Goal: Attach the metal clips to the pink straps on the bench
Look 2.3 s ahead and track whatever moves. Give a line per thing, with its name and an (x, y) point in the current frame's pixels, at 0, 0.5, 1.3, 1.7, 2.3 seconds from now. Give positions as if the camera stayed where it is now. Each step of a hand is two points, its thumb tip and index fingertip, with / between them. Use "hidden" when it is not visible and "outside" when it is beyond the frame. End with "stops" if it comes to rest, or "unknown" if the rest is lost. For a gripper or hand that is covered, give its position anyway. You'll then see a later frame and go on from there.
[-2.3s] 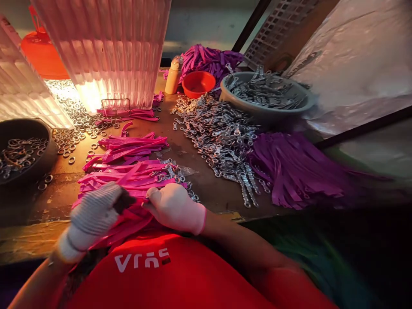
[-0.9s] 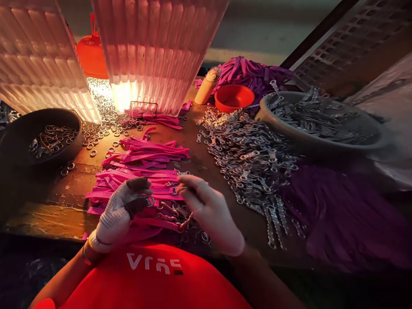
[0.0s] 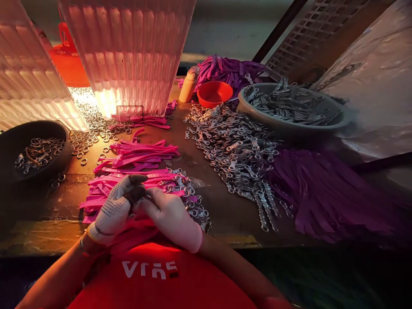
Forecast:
pink strap: hidden (158, 156) (147, 182) (150, 189) (145, 188)
metal clip: (145, 198) (151, 195) (152, 178) (151, 202) (152, 206)
left hand: (145, 185)/(145, 178) (176, 142)/(172, 144) (147, 182)/(144, 194) unknown
right hand: (144, 200)/(143, 199) (152, 198)/(149, 202) (160, 187)/(150, 179) (161, 203)/(152, 196) (151, 210)/(149, 192)

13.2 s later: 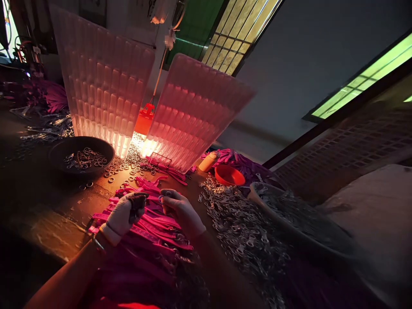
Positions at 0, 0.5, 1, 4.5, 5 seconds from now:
metal clip: (161, 197) (153, 203) (156, 211) hidden hidden
metal clip: hidden hidden hidden (193, 221) (174, 214)
bunch of metal rings: (138, 209) (144, 216) (147, 219) hidden hidden
left hand: (143, 199)/(146, 197) (154, 206)/(153, 211) (156, 211)/(154, 217) (188, 209)/(189, 206) (171, 212)/(166, 216)
right hand: (163, 199)/(161, 194) (156, 206)/(150, 201) (162, 215)/(152, 208) (198, 221)/(191, 225) (182, 224)/(175, 214)

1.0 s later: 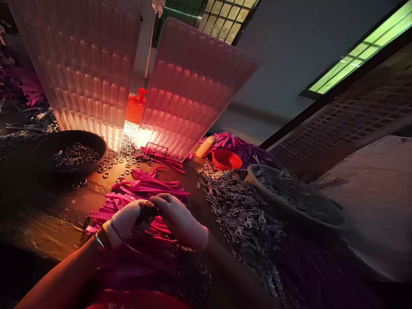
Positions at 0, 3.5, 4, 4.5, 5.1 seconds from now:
pink strap: hidden (165, 184) (162, 186) (164, 205) (159, 201)
metal clip: hidden (193, 210) (173, 208) (158, 217) (162, 220)
left hand: (153, 206)/(152, 212) (186, 200)/(187, 197) (169, 206)/(165, 210) (158, 217)/(155, 224) (164, 219)/(160, 226)
right hand: (160, 210)/(149, 204) (197, 210)/(190, 214) (181, 217)/(173, 208) (168, 219)/(160, 214) (165, 223)/(161, 212)

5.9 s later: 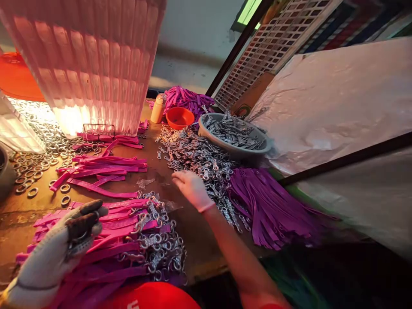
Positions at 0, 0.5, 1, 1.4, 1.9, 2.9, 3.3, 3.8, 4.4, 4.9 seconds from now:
pink strap: hidden hidden hidden hidden (91, 188) (90, 190) (92, 202) (97, 209) hidden hidden
metal clip: hidden (170, 177) (119, 221) (115, 220) (140, 190) (119, 197) (114, 216) (110, 232) hidden hidden
bunch of metal rings: hidden (109, 238) (106, 241) hidden hidden hidden hidden hidden (69, 245) (95, 249)
right hand: (174, 182)/(172, 179) (173, 180)/(170, 178) (122, 225)/(107, 212) (126, 220)/(118, 218) (140, 192)/(140, 200) (122, 203)/(116, 203) (119, 219)/(114, 212) (116, 239)/(119, 232) (173, 181)/(170, 179) (170, 177)/(167, 178)

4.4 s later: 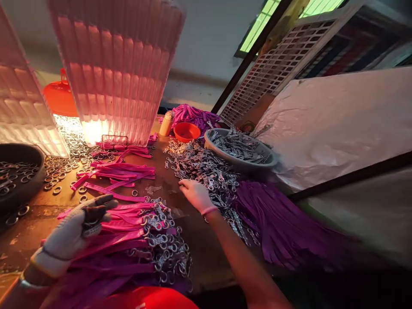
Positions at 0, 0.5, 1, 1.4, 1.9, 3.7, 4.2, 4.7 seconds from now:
pink strap: hidden hidden hidden hidden hidden (97, 172) (94, 180) (93, 229)
metal clip: hidden (177, 182) (117, 217) (114, 221) (109, 226) hidden hidden hidden
bunch of metal rings: (92, 228) (112, 235) (108, 237) (101, 240) (81, 248) hidden hidden hidden
left hand: (103, 212)/(111, 198) (126, 216)/(130, 202) (116, 224)/(125, 204) (110, 224)/(120, 220) (88, 221)/(101, 221) (100, 219)/(109, 217) (87, 222)/(101, 217) unknown
right hand: (181, 187)/(178, 186) (178, 184)/(175, 184) (122, 217)/(116, 213) (118, 219)/(115, 215) (108, 220)/(110, 215) (88, 180)/(94, 183) (84, 177)/(94, 183) (101, 233)/(103, 242)

